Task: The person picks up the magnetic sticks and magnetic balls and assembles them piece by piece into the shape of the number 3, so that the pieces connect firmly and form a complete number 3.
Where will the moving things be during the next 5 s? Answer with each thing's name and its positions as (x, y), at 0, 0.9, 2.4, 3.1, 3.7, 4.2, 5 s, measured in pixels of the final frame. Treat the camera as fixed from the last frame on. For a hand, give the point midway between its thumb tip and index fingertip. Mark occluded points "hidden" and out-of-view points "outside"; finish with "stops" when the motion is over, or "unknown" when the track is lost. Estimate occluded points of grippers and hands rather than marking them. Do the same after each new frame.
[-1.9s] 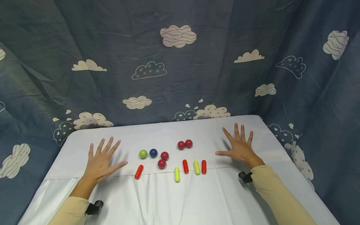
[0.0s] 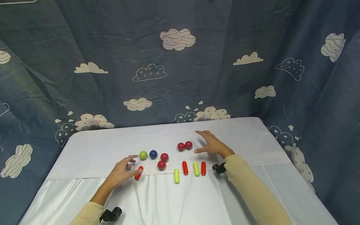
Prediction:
red magnetic stick: (139, 173) (139, 173) (140, 173) (141, 174) (149, 173) (158, 179) (168, 190)
left hand: (146, 162) (147, 167) (148, 171) (149, 172) (156, 173) (167, 180) (177, 191)
right hand: (200, 141) (194, 143) (192, 147) stops

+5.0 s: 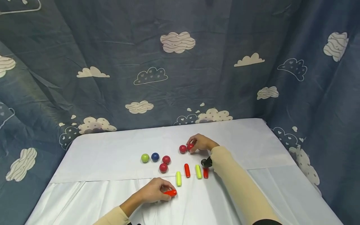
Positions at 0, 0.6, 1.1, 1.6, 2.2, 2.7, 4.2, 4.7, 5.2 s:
red magnetic stick: (170, 193) (176, 197) stops
red magnetic ball: (190, 148) (190, 148) (190, 148) (190, 147) (193, 145) (195, 144) (195, 176) (190, 190) (188, 192)
right hand: (194, 148) (194, 148) (194, 148) (194, 148) (196, 144) (197, 143) (199, 177) (195, 190) (193, 193)

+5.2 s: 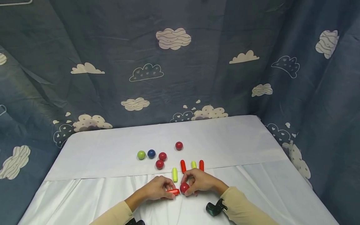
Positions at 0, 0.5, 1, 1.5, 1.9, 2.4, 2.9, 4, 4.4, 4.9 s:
green magnetic ball: (141, 154) (141, 154) (141, 154) (141, 154) (141, 154) (141, 154) (141, 154) (142, 158) (139, 167) (146, 176)
left hand: (181, 193) (180, 192) (180, 193) (177, 192) (168, 186) (149, 162) (148, 152) (148, 157) (147, 166) (154, 175)

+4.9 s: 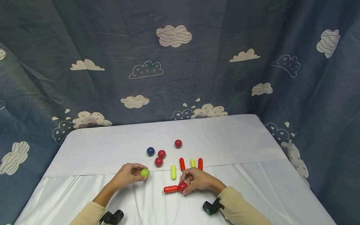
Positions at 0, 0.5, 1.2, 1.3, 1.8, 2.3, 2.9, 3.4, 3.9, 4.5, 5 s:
green magnetic ball: (145, 173) (153, 184) (159, 188) stops
left hand: (153, 172) (161, 184) (167, 188) (167, 189) (169, 188) (176, 188) stops
right hand: (187, 187) (187, 187) (187, 187) (187, 187) (187, 187) (187, 187) (187, 187) (188, 181) (192, 163) (187, 162) (186, 164)

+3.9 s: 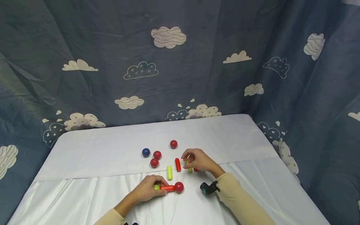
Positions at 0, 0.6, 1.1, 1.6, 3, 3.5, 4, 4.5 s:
red magnetic stick: (178, 164) (178, 164) (178, 164) (177, 163) (177, 167) (177, 170) stops
right hand: (188, 163) (183, 162) (182, 164) (181, 163) (181, 168) (181, 171) stops

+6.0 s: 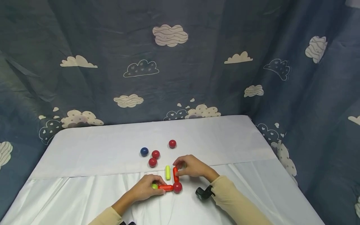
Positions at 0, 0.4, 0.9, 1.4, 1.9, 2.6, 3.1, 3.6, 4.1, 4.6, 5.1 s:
red magnetic ball: (172, 144) (172, 144) (172, 144) (171, 144) (170, 143) (172, 144) (174, 148) (176, 153) (175, 157) (175, 159) (174, 161)
right hand: (179, 169) (182, 156) (181, 144) (176, 144) (173, 145) (175, 145) (177, 148) (178, 153) (178, 156) (178, 158) (178, 160)

